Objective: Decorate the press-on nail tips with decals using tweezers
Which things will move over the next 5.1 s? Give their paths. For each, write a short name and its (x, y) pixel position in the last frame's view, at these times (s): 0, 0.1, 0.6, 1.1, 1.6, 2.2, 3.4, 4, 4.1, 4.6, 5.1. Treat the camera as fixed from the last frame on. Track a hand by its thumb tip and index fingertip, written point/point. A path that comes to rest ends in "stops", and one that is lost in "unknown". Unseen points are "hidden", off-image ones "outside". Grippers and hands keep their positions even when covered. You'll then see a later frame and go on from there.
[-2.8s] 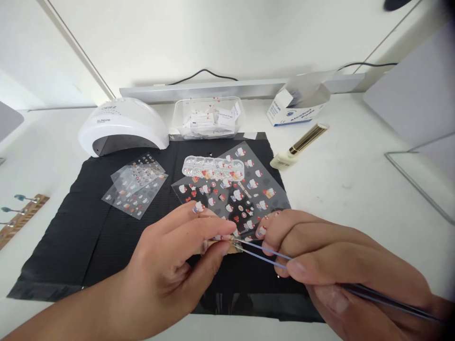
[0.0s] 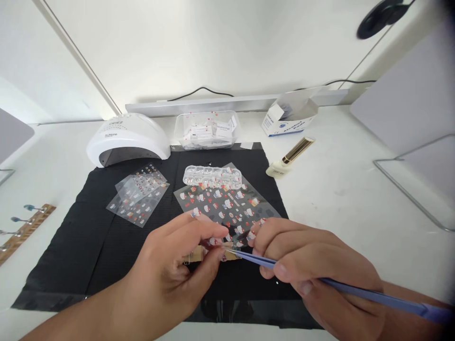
purple tweezers: (338, 286) (339, 285) (342, 274) (339, 288) (329, 287) (331, 283) (337, 282) (338, 280) (337, 275) (336, 269) (334, 270)
cartoon cat decal sheet: (226, 203) (225, 202) (204, 190) (198, 186) stops
tiny red decal: hidden hidden (226, 250) (221, 259) hidden hidden (228, 263) stops
left hand: (213, 244)/(227, 237) (212, 245)/(226, 236) (196, 222)/(202, 205) (202, 247)/(212, 252) (203, 254)/(212, 267) (209, 254)/(214, 265) (217, 272)/(225, 271) (219, 271)/(228, 270) (221, 273)/(228, 268) (220, 275)/(227, 266) (219, 265)/(226, 262)
right hand: (296, 272)/(277, 290) (297, 273)/(279, 287) (301, 266)/(279, 273) (295, 276)/(273, 288) (287, 276)/(272, 294) (308, 290)/(288, 289) (321, 282)/(311, 289) (334, 278)/(322, 288) (327, 275)/(312, 280) (327, 277)/(308, 275) (330, 271)/(318, 276)

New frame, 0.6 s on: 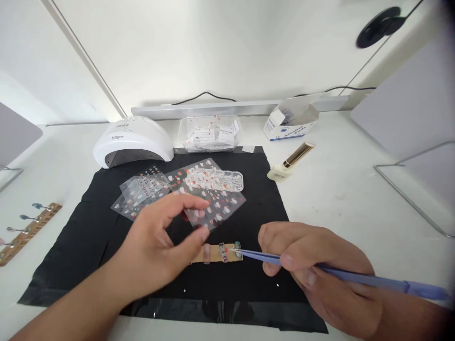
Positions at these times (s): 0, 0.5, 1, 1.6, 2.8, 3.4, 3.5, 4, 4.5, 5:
purple tweezers: (340, 274) (337, 287) (327, 287) (329, 281) (334, 280) (335, 278) (334, 274) (333, 268) (332, 269) (304, 257)
tiny red decal: (228, 250) (224, 258) hidden hidden (231, 262) (233, 263) (234, 261) (234, 259) (233, 260) (221, 256)
left hand: (198, 223)/(205, 206) (205, 247)/(215, 251) (206, 254)/(215, 267) (212, 253)/(216, 264) (220, 270)/(227, 270) (221, 270)/(230, 269) (223, 272)/(230, 267) (223, 273)/(229, 265) (222, 264)/(228, 261) (176, 193)/(180, 192)
right hand: (301, 267)/(280, 273) (295, 276)/(274, 286) (287, 276)/(272, 292) (308, 289)/(288, 287) (319, 281)/(310, 286) (332, 278)/(320, 286) (325, 275)/(311, 278) (326, 276)/(307, 274) (328, 271)/(317, 275) (273, 249)/(268, 252)

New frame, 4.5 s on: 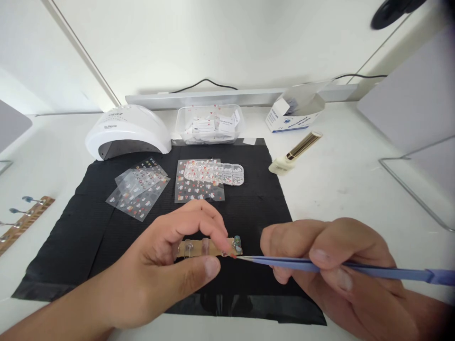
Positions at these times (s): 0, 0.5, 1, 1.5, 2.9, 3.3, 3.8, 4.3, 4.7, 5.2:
purple tweezers: (345, 268) (310, 253) (340, 260) (275, 236) (254, 210) stops
tiny red decal: (233, 257) (221, 248) (220, 253) (208, 260) (207, 246) stops
left hand: (221, 260)/(228, 257) (173, 186)/(178, 185) (172, 237)/(178, 210) (193, 272)/(203, 235) (202, 255)/(208, 247) (202, 254)/(204, 249) stops
right hand: (339, 270)/(328, 274) (276, 244)/(271, 248) (296, 250)/(304, 249) (253, 236)/(252, 238) (239, 219)/(238, 219) (236, 216)/(236, 218) stops

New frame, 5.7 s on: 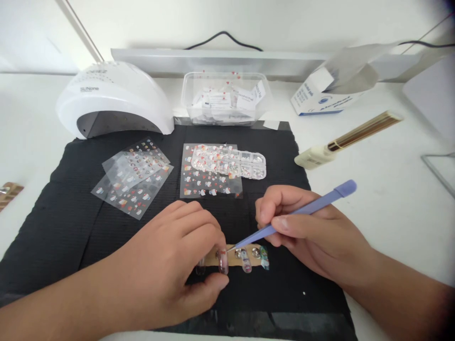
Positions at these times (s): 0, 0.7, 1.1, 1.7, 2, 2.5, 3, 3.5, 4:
left hand: (216, 264)/(221, 262) (214, 267)/(218, 264) (214, 267)/(217, 263) (213, 267)/(220, 260) (215, 266)/(222, 266) (220, 265)/(223, 262) (221, 266)/(226, 269) (222, 269)/(237, 269) (218, 281)/(227, 254)
right hand: (266, 221)/(267, 226) (267, 223)/(267, 226) (266, 222)/(268, 225) (264, 220)/(265, 222) (264, 220)/(265, 222) (263, 220)/(264, 222) (264, 219)/(266, 219) (287, 210)/(284, 208) (290, 207)/(284, 201)

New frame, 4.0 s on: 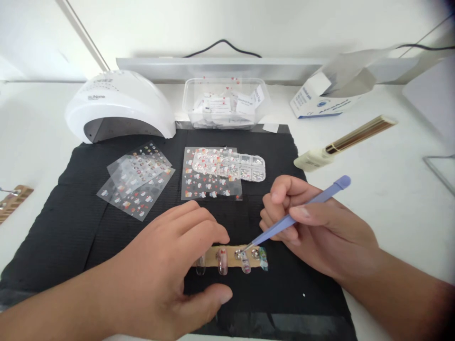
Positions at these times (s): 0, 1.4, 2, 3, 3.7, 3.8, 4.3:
purple tweezers: (296, 216) (331, 201) (320, 200) (387, 227) (379, 222) (398, 237) hidden
cartoon cat decal sheet: (211, 173) (217, 174) (224, 182) (239, 230) (231, 197) (234, 192) (228, 187)
left hand: (218, 281)/(226, 254) (196, 184)/(193, 169) (200, 190)/(201, 183) (207, 216)/(211, 189) (206, 225)/(203, 204) (208, 223)/(206, 209) (213, 227)/(207, 208)
right hand: (287, 209)/(281, 203) (299, 189)/(301, 199) (285, 190)/(289, 200) (370, 216)/(365, 231) (382, 208)/(372, 220) (392, 224)/(377, 236) (365, 258)/(352, 270)

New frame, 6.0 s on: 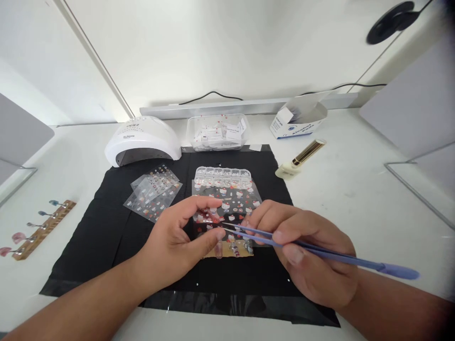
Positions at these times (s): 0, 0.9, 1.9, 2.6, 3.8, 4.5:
purple tweezers: (316, 250) (310, 254) (292, 246) (297, 242) (297, 247) (296, 246)
left hand: (221, 231)/(222, 207) (218, 227)/(224, 215) (215, 229)/(222, 220) (215, 230)/(224, 223) (218, 229)/(228, 219) (217, 231)/(225, 219)
right hand: (288, 245)/(275, 245) (278, 245)/(260, 243) (276, 252)/(256, 243) (277, 245)/(257, 243) (275, 250)/(257, 251) (277, 249)/(256, 244)

